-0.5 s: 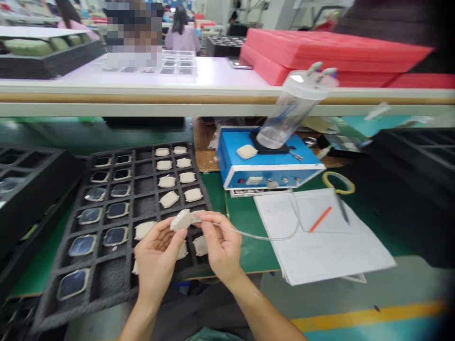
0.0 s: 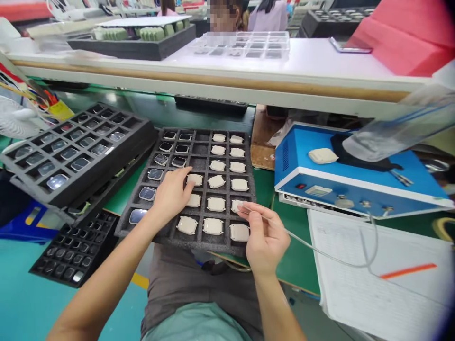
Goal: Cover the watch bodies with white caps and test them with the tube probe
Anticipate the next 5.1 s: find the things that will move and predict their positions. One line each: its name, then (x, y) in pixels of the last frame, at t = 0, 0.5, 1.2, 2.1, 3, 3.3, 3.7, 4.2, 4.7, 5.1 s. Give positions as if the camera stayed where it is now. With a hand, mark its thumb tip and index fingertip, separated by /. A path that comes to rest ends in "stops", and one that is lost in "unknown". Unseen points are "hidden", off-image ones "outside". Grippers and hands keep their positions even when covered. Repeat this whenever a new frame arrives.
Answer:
clear tube probe: (341, 261) (341, 257) (336, 247) (317, 239) (328, 238) (330, 240) stops
white-backed watch body: (168, 192) (168, 192) (188, 191) (229, 200) (230, 197) stops
left hand: (189, 183)/(190, 173) (183, 245)/(189, 247) (185, 193)/(190, 188) (232, 208)/(230, 199) (235, 206)/(229, 196) stops
right hand: (252, 211)/(246, 207) (260, 205)/(253, 202) (248, 206)/(242, 205) (247, 207)/(238, 203) (247, 204)/(240, 199) stops

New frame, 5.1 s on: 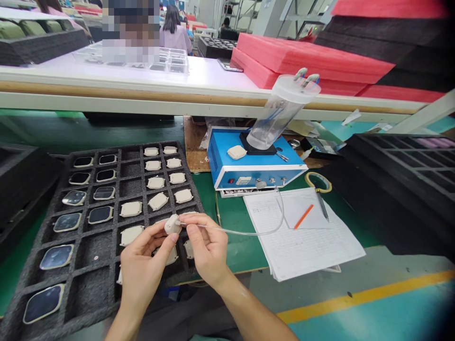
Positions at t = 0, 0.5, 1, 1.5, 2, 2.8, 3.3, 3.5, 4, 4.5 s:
clear tube probe: (260, 233) (260, 234) (262, 244) (259, 245) (262, 245) (256, 242) (257, 239) (259, 235) stops
white-backed watch body: (173, 224) (173, 225) (163, 227) (131, 188) stops
white-backed watch body: (100, 214) (100, 214) (100, 214) (100, 214) (168, 230) (171, 228) (172, 227) stops
left hand: (179, 233)/(172, 222) (179, 234)/(171, 223) (156, 224)/(157, 211) (112, 209)/(121, 199) (165, 228)/(165, 221) (178, 234)/(175, 223) stops

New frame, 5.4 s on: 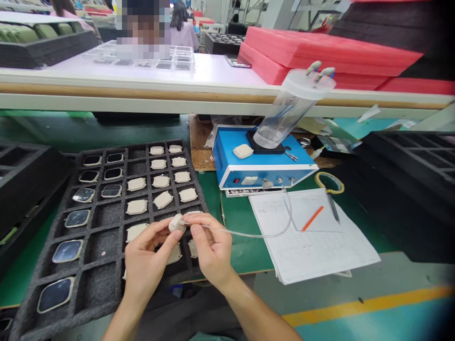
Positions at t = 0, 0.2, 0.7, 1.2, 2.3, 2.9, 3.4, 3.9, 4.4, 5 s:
clear tube probe: (267, 236) (267, 236) (270, 246) (270, 246) (265, 246) (263, 245) (263, 244) (267, 240) (266, 242) (264, 244)
white-backed watch body: (177, 224) (176, 223) (164, 206) (137, 172) stops
white-backed watch body: (111, 190) (111, 190) (111, 190) (109, 195) (176, 225) (175, 225) (175, 225) (177, 221) (176, 224) (174, 226)
left hand: (184, 231)/(178, 221) (183, 230)/(177, 221) (158, 203)/(161, 192) (114, 190)/(120, 180) (180, 230)/(178, 218) stops

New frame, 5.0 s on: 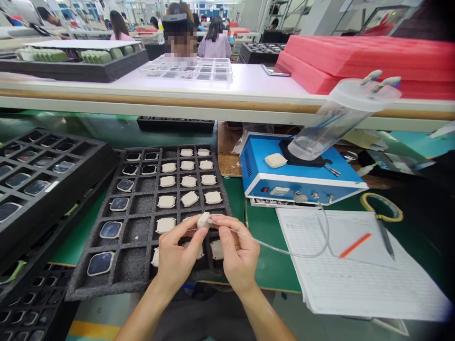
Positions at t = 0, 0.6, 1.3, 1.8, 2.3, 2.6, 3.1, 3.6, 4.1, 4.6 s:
clear tube probe: (299, 255) (303, 250) (303, 250) (302, 250) (301, 257) (289, 264) (280, 260) (301, 266) (305, 269) (301, 257)
white-backed watch body: (204, 221) (207, 217) (209, 214) (208, 213) (170, 156) (172, 162) (172, 164) (171, 154) stops
white-backed watch body: (149, 169) (149, 169) (149, 169) (149, 169) hidden hidden hidden hidden (149, 173) (201, 225)
left hand: (206, 228)/(206, 216) (207, 224)/(202, 212) (206, 223)/(204, 211) (202, 222)/(201, 209) (174, 146)/(170, 140) (175, 165)/(174, 158) (177, 166)/(174, 159) (167, 170)/(166, 163) (161, 172)/(161, 167) (203, 226)/(195, 211)
right hand: (223, 227)/(215, 225) (223, 223)/(215, 218) (224, 223)/(216, 220) (224, 223)/(216, 219) (220, 225)/(212, 223) (217, 233)/(213, 229) (216, 236)/(214, 230) (217, 234)/(213, 230) (223, 230)/(217, 226) (223, 230)/(218, 227)

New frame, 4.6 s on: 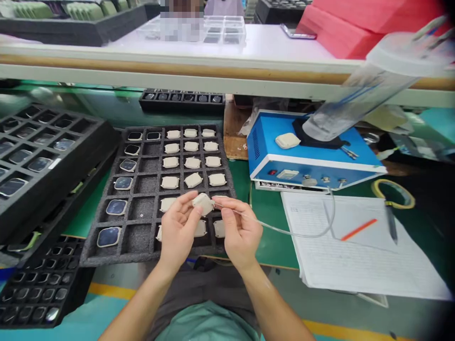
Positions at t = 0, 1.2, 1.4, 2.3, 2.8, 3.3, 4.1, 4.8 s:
clear tube probe: (304, 235) (292, 231) (293, 231) (296, 225) stops
left hand: (205, 205)/(197, 191) (195, 208)/(187, 200) (196, 207)/(188, 200) (197, 204)/(187, 197) stops
right hand: (225, 209)/(220, 206) (222, 210)/(216, 208) (222, 210)/(215, 208) (221, 205)/(214, 203) stops

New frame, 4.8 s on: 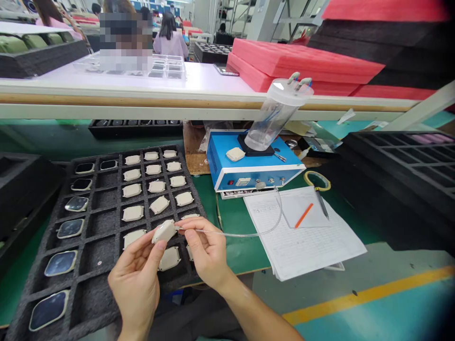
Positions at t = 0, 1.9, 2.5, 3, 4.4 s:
clear tube probe: (257, 234) (261, 249) (266, 246) (259, 242) (257, 241)
white-backed watch body: (164, 232) (98, 291) stops
white-backed watch body: (108, 165) hidden (166, 231) stops
right hand: (188, 230)/(180, 230) (191, 234)/(187, 233) (199, 232)/(192, 231) (193, 234)/(186, 232) (193, 233)/(185, 232)

